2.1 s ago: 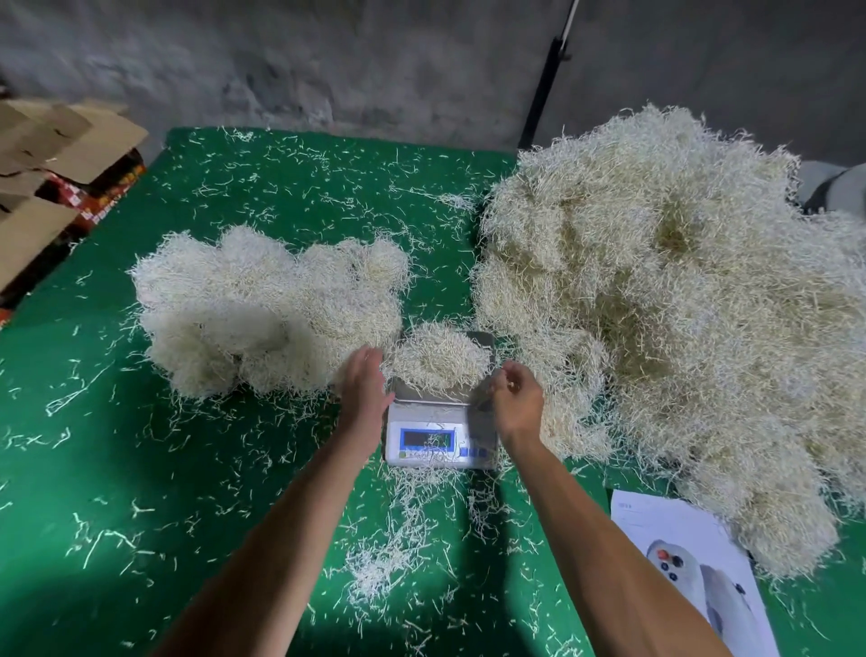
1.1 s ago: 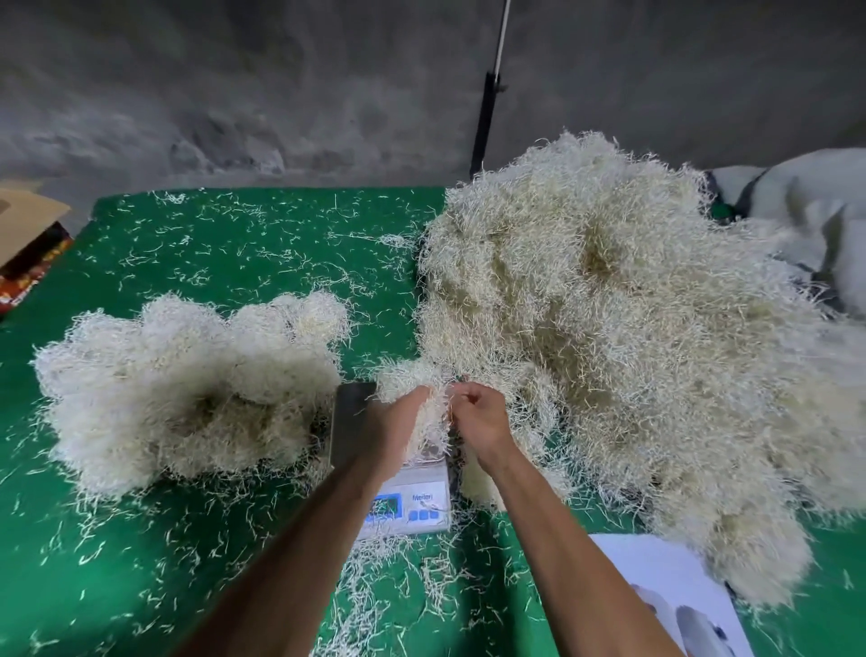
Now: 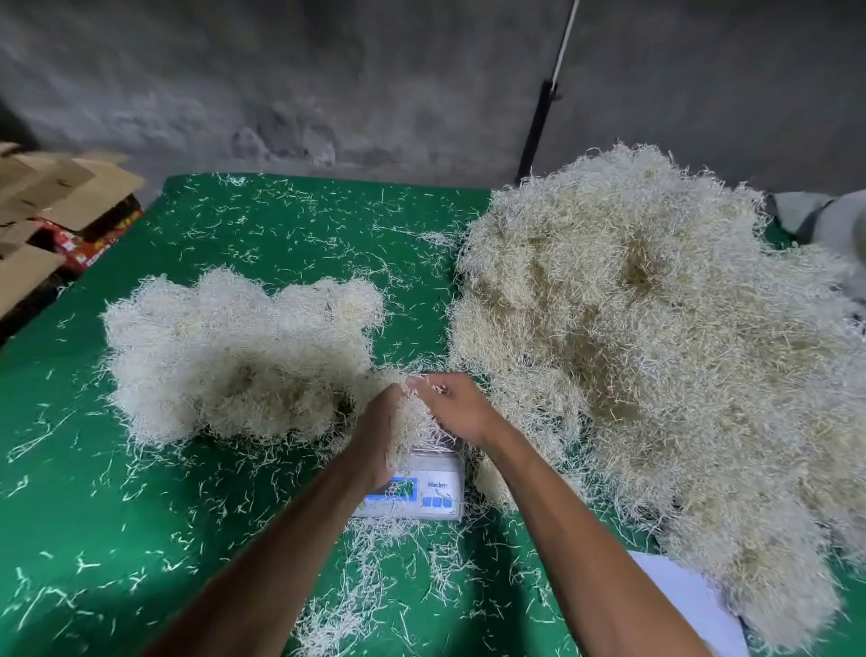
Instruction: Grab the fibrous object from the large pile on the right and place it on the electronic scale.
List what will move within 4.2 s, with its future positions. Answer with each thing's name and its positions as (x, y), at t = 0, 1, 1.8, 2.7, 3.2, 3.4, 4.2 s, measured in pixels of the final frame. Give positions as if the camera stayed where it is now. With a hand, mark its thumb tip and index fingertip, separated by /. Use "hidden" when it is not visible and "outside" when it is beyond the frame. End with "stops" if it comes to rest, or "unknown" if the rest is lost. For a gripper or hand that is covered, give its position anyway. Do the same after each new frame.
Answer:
first clump of pale shredded fibers: (403, 413) (355, 398) (406, 414) (390, 422) (395, 416) (397, 408) (404, 404)
left hand: (400, 384)/(414, 399) (365, 372)/(374, 400) (398, 415)/(377, 387) (310, 418)/(314, 432) (342, 392)/(340, 405) (369, 370)/(374, 380) (362, 427)/(348, 403)
right hand: (414, 375)/(411, 394) (576, 350)/(570, 360) (499, 407)/(498, 405) (440, 426)/(443, 420) (428, 386)/(427, 383) (406, 396)/(407, 384) (469, 472)/(462, 484)

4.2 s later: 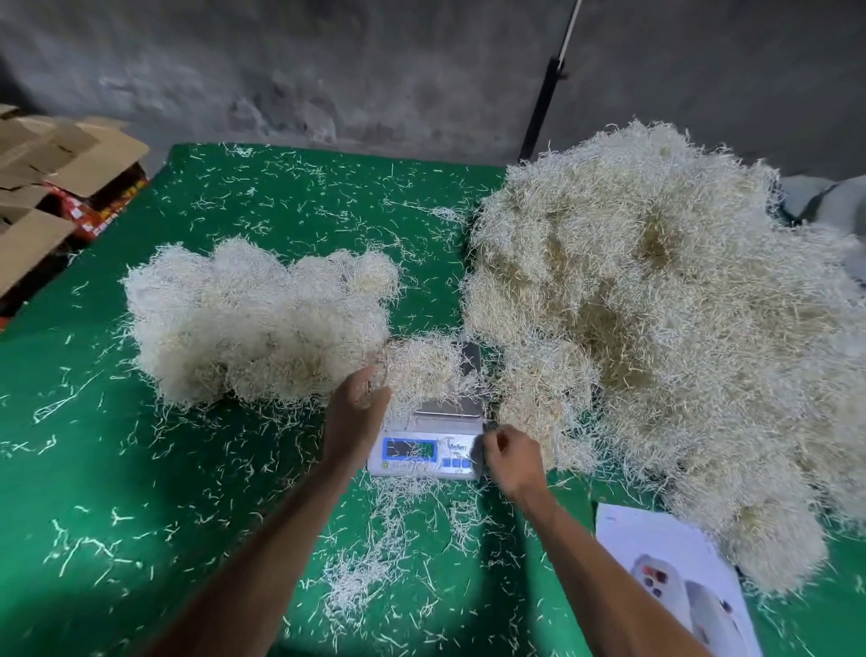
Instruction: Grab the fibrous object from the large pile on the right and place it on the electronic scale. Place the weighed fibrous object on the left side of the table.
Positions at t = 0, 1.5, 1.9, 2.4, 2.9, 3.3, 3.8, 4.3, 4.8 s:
first clump of pale shredded fibers: (424, 371) (424, 371) (424, 371) (424, 371) (424, 371) (429, 370) (424, 348) (373, 325) (302, 331)
left hand: (390, 388)/(375, 366) (345, 501)/(349, 495) (346, 513)/(353, 505) (349, 536)/(357, 527) (350, 540)/(359, 533) (381, 355)/(375, 336) (377, 324)/(410, 337) (291, 279)/(341, 311) (263, 348)/(291, 343)
right hand: (488, 434)/(481, 446) (420, 355)/(414, 340) (454, 482)/(455, 477) (434, 570)/(448, 530) (436, 569)/(447, 535) (470, 355)/(481, 347) (436, 292)/(449, 325) (347, 312)/(343, 290) (246, 357)/(246, 319)

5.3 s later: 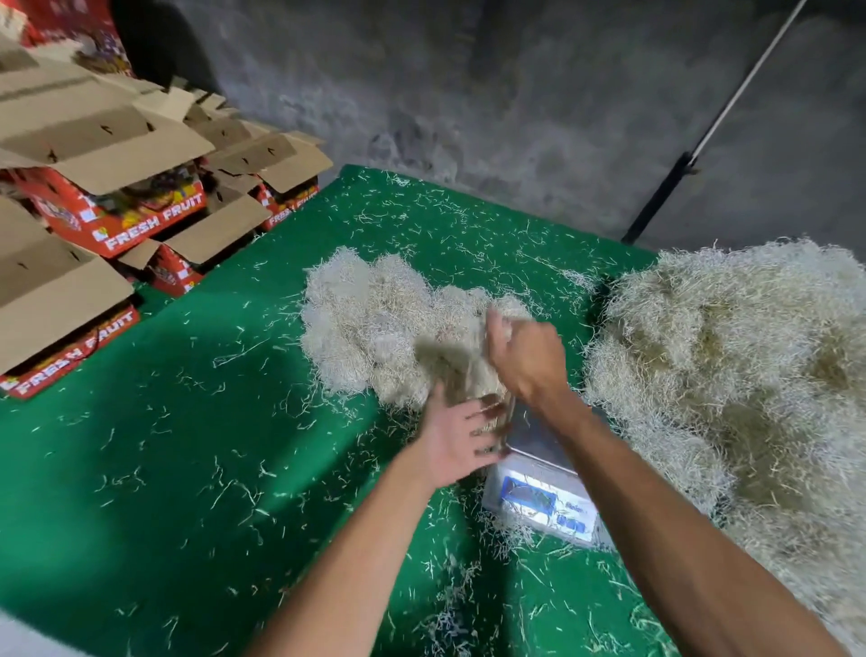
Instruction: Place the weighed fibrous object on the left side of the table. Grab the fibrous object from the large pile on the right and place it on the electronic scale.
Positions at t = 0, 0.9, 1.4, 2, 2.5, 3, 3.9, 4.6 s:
second clump of pale shredded fibers: (670, 467) (670, 467) (685, 490) (690, 528) (692, 474) (566, 392) (588, 402) (579, 422)
left hand: (447, 379)/(499, 410) (543, 424)/(554, 428) (687, 481)/(671, 492) (661, 494)/(669, 514) unknown
right hand: (494, 306)/(492, 351) (560, 446)/(555, 439) (686, 473)/(671, 485) (694, 505)/(662, 534) (681, 465)/(687, 453) (556, 395)/(539, 401) (609, 415)/(632, 406) (631, 438)/(627, 434)

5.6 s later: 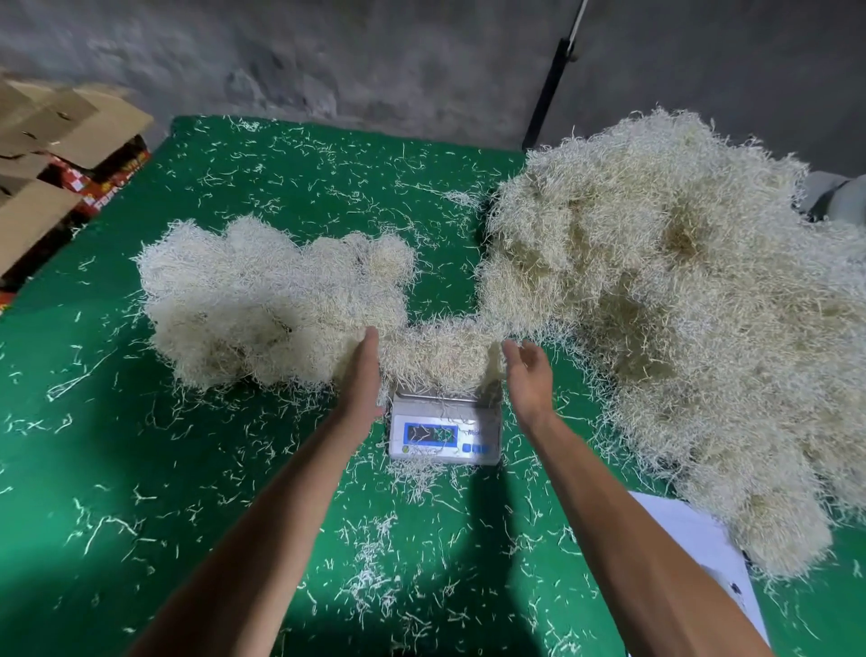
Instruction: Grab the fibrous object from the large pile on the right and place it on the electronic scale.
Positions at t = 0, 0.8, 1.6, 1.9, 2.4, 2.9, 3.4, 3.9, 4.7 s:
second clump of pale shredded fibers: (441, 356) (480, 331) (453, 330) (462, 347) (456, 367) (456, 367) (456, 367) (460, 352) (445, 343)
left hand: (375, 326)/(367, 330) (494, 304)/(447, 302) (451, 299)/(431, 327) (477, 370)/(432, 351) (361, 364)/(365, 386) (349, 379)/(376, 406) (374, 341)/(387, 359) (493, 322)/(440, 339) (474, 302)/(446, 324)
right hand: (505, 340)/(517, 342) (491, 304)/(494, 312) (584, 319)/(592, 340) (484, 334)/(492, 334) (508, 358)/(543, 341) (526, 364)/(542, 360) (511, 352)/(512, 357) (480, 328)/(472, 338) (560, 307)/(555, 325)

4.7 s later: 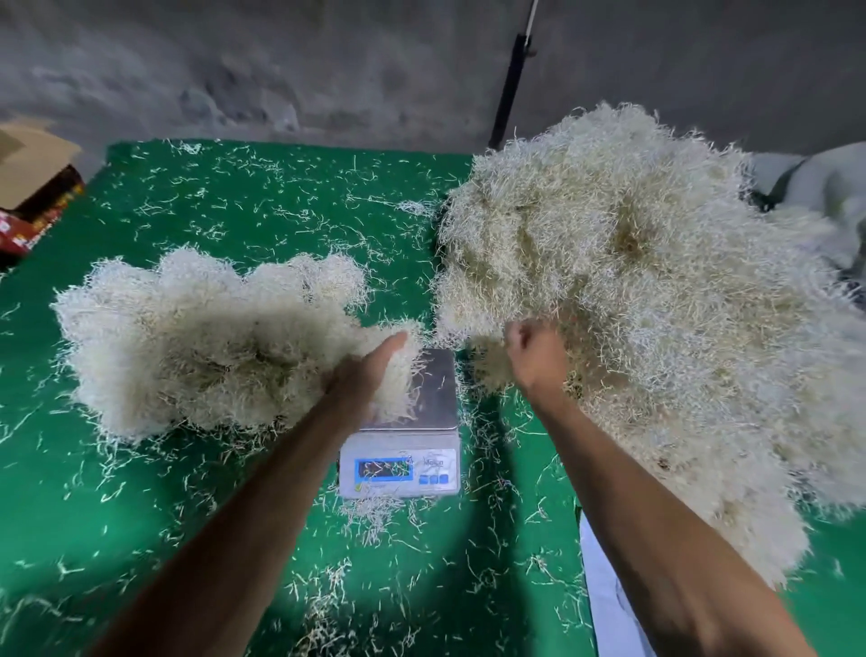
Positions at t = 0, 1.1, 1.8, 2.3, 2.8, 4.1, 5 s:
second clump of pale shredded fibers: (391, 370) (418, 377) stops
small tuft of pale fibers: (514, 339) (492, 380) (496, 362) (493, 440) (442, 533) (285, 481) (290, 477)
left hand: (408, 328)/(389, 350) (338, 427)/(341, 421) (343, 497)/(347, 507) (368, 533)/(373, 526) (426, 529)/(416, 513) (292, 484)/(270, 476) (302, 484)/(281, 477)
right hand: (507, 323)/(505, 342) (482, 403)/(478, 423) (493, 406)/(488, 364) (481, 478)/(481, 470) (445, 553)/(427, 541) (423, 354)/(417, 357) (403, 332)/(428, 293)

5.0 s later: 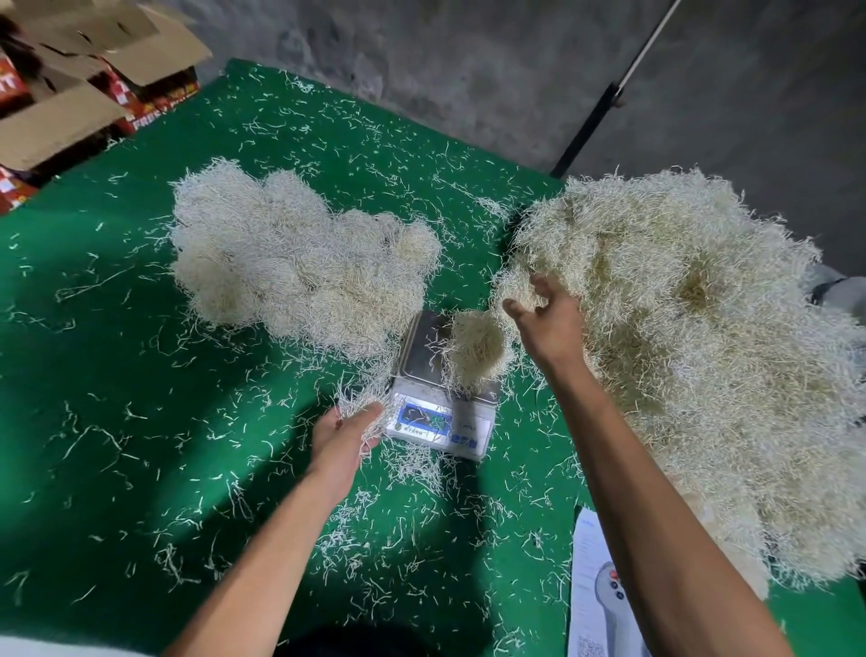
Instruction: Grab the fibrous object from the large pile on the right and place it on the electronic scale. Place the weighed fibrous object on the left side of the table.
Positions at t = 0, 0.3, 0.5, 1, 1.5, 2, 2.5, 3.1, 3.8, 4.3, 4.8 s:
second clump of pale shredded fibers: (476, 348) (476, 348) (476, 348) (476, 348) (476, 348) (476, 348) (476, 348) (476, 348) (476, 348) (417, 388) (369, 374)
small tuft of pale fibers: (364, 393) (367, 397) (381, 425) (597, 360) hidden hidden hidden hidden hidden hidden hidden
left hand: (381, 399)/(344, 394) (386, 405)/(345, 398) (412, 422)/(365, 398) (410, 425)/(406, 426) (422, 367)/(419, 373) (410, 473)/(414, 471) (397, 501)/(401, 502) (391, 492)/(395, 492) (385, 476)/(387, 476) (417, 373)/(453, 399) (383, 354)/(392, 364)
right hand: (505, 301)/(530, 276) (470, 353)/(484, 312) (391, 464)/(389, 418) (567, 401)/(587, 369) (522, 409)/(521, 412) (477, 495)/(477, 498) (524, 404)/(523, 407) (546, 279)/(530, 298) (539, 299)/(520, 316) (421, 376)/(418, 374) (382, 361)/(367, 352)

